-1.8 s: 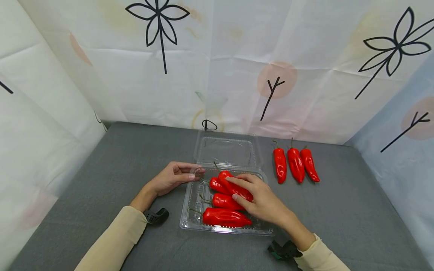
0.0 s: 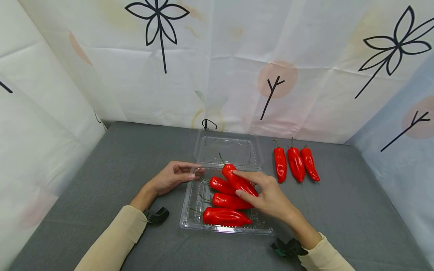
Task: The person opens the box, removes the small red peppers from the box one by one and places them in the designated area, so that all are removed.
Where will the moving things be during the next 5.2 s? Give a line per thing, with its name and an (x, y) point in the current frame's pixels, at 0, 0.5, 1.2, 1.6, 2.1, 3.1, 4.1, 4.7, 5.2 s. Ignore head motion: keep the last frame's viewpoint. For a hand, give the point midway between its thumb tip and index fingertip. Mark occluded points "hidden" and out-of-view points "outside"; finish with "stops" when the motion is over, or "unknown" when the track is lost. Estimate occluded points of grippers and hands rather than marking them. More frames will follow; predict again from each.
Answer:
small red pepper: (239, 181) (250, 173) (273, 161) (278, 159) (287, 156) (314, 159) (322, 165) stops
right hand: (235, 184) (247, 176) (272, 162) (278, 159) (286, 155) (315, 155) (323, 161) stops

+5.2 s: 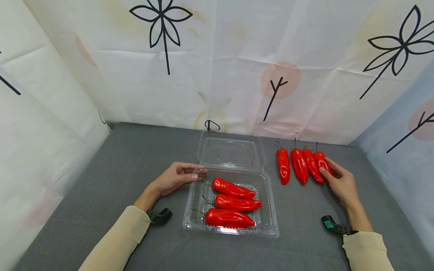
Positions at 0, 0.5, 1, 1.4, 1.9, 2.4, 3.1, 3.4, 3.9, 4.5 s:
right hand: (325, 163) (327, 163) (326, 163) (325, 163) (325, 163) (328, 162) (324, 157) (317, 156) (304, 158) (289, 163)

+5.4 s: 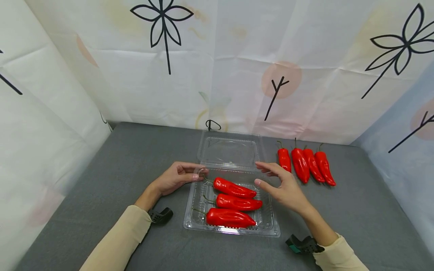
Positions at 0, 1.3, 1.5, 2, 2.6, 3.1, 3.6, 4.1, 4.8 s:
right hand: (257, 174) (231, 189) (230, 191) stops

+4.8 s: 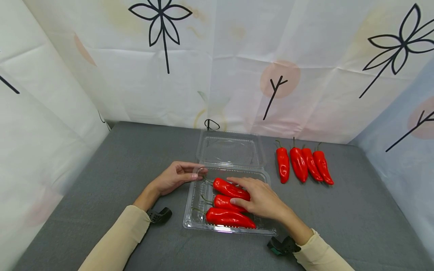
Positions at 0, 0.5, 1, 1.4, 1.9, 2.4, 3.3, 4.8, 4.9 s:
small red pepper: (232, 190) (232, 190) (232, 190) (232, 190) (233, 188) (237, 178) (254, 168) (303, 158) (306, 158)
right hand: (229, 192) (229, 192) (228, 192) (229, 193) (230, 189) (233, 180) (252, 171) (302, 157) (305, 157)

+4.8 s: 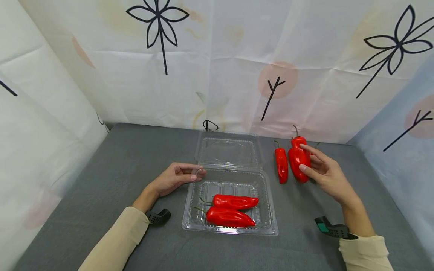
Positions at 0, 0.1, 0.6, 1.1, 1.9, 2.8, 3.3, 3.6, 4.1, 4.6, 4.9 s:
small red pepper: (301, 158) (304, 158) (316, 158) (328, 159) (337, 164) (333, 167) stops
right hand: (300, 157) (303, 157) (317, 154) (329, 152) (337, 156) (331, 161) (332, 161) (333, 161) (335, 161) (336, 158) (331, 157)

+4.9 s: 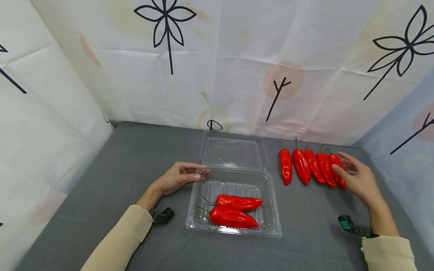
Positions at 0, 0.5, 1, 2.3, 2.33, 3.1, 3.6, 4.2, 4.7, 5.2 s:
right hand: (336, 159) (319, 159) (301, 161) (261, 174) (259, 174) (238, 192) (233, 197) (229, 200) stops

